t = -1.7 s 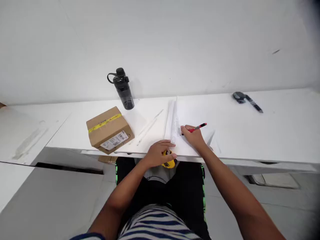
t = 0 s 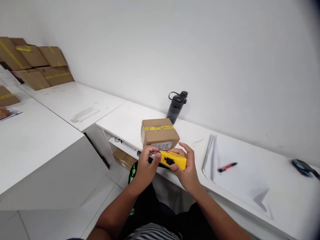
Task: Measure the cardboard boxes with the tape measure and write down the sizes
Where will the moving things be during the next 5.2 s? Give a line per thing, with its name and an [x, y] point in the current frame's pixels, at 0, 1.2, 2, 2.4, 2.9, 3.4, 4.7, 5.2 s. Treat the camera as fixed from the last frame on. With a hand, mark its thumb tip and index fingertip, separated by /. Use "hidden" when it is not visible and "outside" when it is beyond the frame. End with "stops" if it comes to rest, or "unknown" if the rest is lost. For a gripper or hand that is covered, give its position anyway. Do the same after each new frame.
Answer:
brown cardboard box with yellow tape and white label: [159, 134] [159, 134] [159, 134] [151, 133] [150, 138] [152, 132] stops
yellow tape measure: [173, 160] [178, 145] [179, 135] [192, 131] [168, 131] [181, 127] [211, 186] [220, 191]
red and black pen: [227, 167] [227, 167] [227, 167] [227, 167] [227, 167] [227, 167] [227, 167] [226, 157]
left hand: [159, 153]/[159, 152] [148, 107]/[148, 113] [175, 118]/[169, 123] [147, 146]/[143, 123] [135, 136]/[135, 127] [144, 116]/[136, 125] [214, 190]/[207, 174] [232, 201]/[218, 191]
right hand: [171, 166]/[179, 144] [172, 149]/[181, 135] [177, 141]/[183, 128] [183, 134]/[196, 130] [160, 137]/[169, 124] [178, 133]/[182, 119] [204, 191]/[210, 181] [239, 162]/[235, 160]

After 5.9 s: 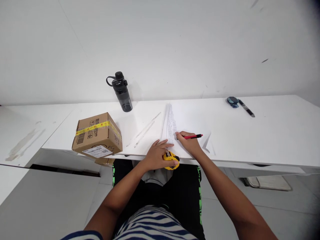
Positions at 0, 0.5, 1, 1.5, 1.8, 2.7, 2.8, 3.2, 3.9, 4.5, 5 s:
yellow tape measure: [171, 161] [171, 161] [171, 161] [171, 161] [171, 161] [136, 170] [116, 170] [81, 176] [112, 125] [101, 164] [100, 152]
red and black pen: [190, 137] [191, 138] [191, 137] [192, 137] [193, 137] [174, 139] stops
left hand: [179, 165]/[172, 161] [178, 165]/[170, 162] [178, 165]/[171, 161] [178, 165]/[171, 162] [178, 165]/[170, 162] [132, 199]/[134, 164] [102, 205]/[116, 161] [52, 199]/[63, 196] [72, 140]/[83, 148] [90, 115]/[91, 122] [84, 118]/[88, 124]
right hand: [176, 133]/[180, 141] [177, 133]/[179, 141] [176, 134]/[181, 142] [177, 134]/[181, 142] [179, 133]/[182, 142] [146, 165]/[142, 140] [121, 183]/[121, 150] [93, 180]/[87, 163] [114, 130]/[117, 116] [76, 179]/[79, 159] [86, 161]/[97, 140]

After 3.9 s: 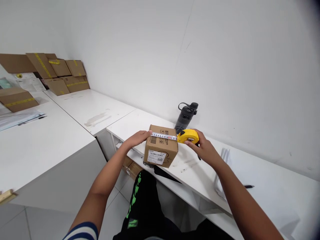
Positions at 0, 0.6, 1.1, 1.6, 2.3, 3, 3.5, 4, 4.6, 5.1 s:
brown cardboard box with yellow tape and white label: [162, 146] [162, 146] [162, 146] [153, 141] [162, 146] stops
yellow tape measure: [188, 137] [168, 163] [173, 154] [190, 146] [166, 135] [193, 145] [195, 149] stops
left hand: [154, 132]/[151, 141] [167, 120]/[162, 124] [171, 121]/[165, 126] [153, 151]/[149, 127] [156, 131]/[154, 140] [154, 133]/[150, 140] [155, 134]/[150, 140] [154, 134]/[150, 141] [153, 134]/[152, 141] [153, 135]/[148, 141]
right hand: [185, 141]/[189, 131] [159, 164]/[171, 151] [165, 155]/[180, 143] [184, 151]/[198, 142] [164, 144]/[169, 128] [190, 150]/[194, 136] [193, 154]/[195, 141] stops

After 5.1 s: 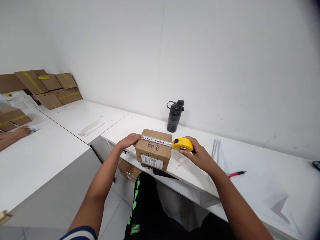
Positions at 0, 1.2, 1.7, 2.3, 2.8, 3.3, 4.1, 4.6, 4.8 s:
yellow tape measure: [182, 145] [223, 183] [221, 182] [224, 187] stops
red and black pen: [235, 174] [235, 174] [259, 169] [257, 183] [260, 185] [260, 185] [262, 185] [264, 185] [267, 190]
left hand: [144, 136]/[140, 143] [236, 196]/[223, 181] [231, 195]/[221, 180] [230, 203]/[232, 184] stops
right hand: [181, 149]/[182, 139] [247, 184]/[240, 169] [253, 168]/[243, 167] [238, 170]/[239, 182] [239, 171]/[237, 181] [239, 172]/[237, 182] [239, 173]/[238, 182] [240, 173]/[239, 183] [244, 171]/[240, 171]

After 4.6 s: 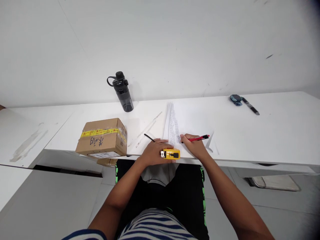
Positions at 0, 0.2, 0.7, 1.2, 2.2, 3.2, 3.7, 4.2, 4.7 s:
brown cardboard box with yellow tape and white label: [102, 138] [102, 138] [102, 138] [102, 138] [102, 138] [102, 138] [102, 138] [102, 138] [87, 141]
yellow tape measure: [170, 154] [171, 155] [167, 161] [139, 176] [125, 132] [95, 164] [96, 161] [93, 163] [127, 141]
red and black pen: [196, 139] [198, 142] [173, 134] stops
left hand: [175, 164]/[175, 148] [175, 164]/[175, 148] [174, 174]/[171, 153] [118, 193]/[126, 160] [80, 140]/[89, 150] [104, 120]/[103, 128] [105, 124]/[103, 131] [94, 127]/[95, 132] [60, 144]/[78, 137]
right hand: [181, 135]/[182, 143] [184, 132]/[183, 133] [178, 143]/[176, 134] [137, 183]/[135, 159] [121, 140]/[125, 132] [70, 182]/[82, 158] [77, 183]/[91, 150] [96, 166]/[90, 151] [123, 142]/[132, 129]

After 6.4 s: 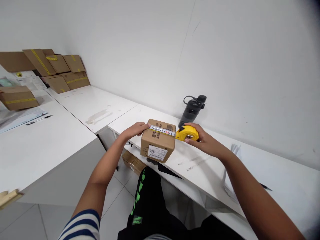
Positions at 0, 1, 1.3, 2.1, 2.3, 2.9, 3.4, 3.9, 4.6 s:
yellow tape measure: [187, 133] [206, 203] [229, 208] [240, 204] stops
red and black pen: [265, 187] [265, 187] [265, 187] [314, 213] [302, 207] [294, 205] [295, 204] [296, 206] [298, 206]
left hand: [151, 125]/[146, 131] [188, 187]/[174, 193] [230, 210]/[223, 196] [252, 225]/[240, 206] [255, 225]/[242, 206] [255, 226]/[240, 207] [253, 225]/[242, 205] stops
right hand: [186, 140]/[184, 124] [204, 213]/[209, 192] [221, 218]/[233, 200] [283, 187]/[264, 189] [271, 184]/[258, 191] [259, 185]/[258, 196] [260, 185]/[257, 195] [260, 185]/[259, 198] [262, 186]/[261, 198]

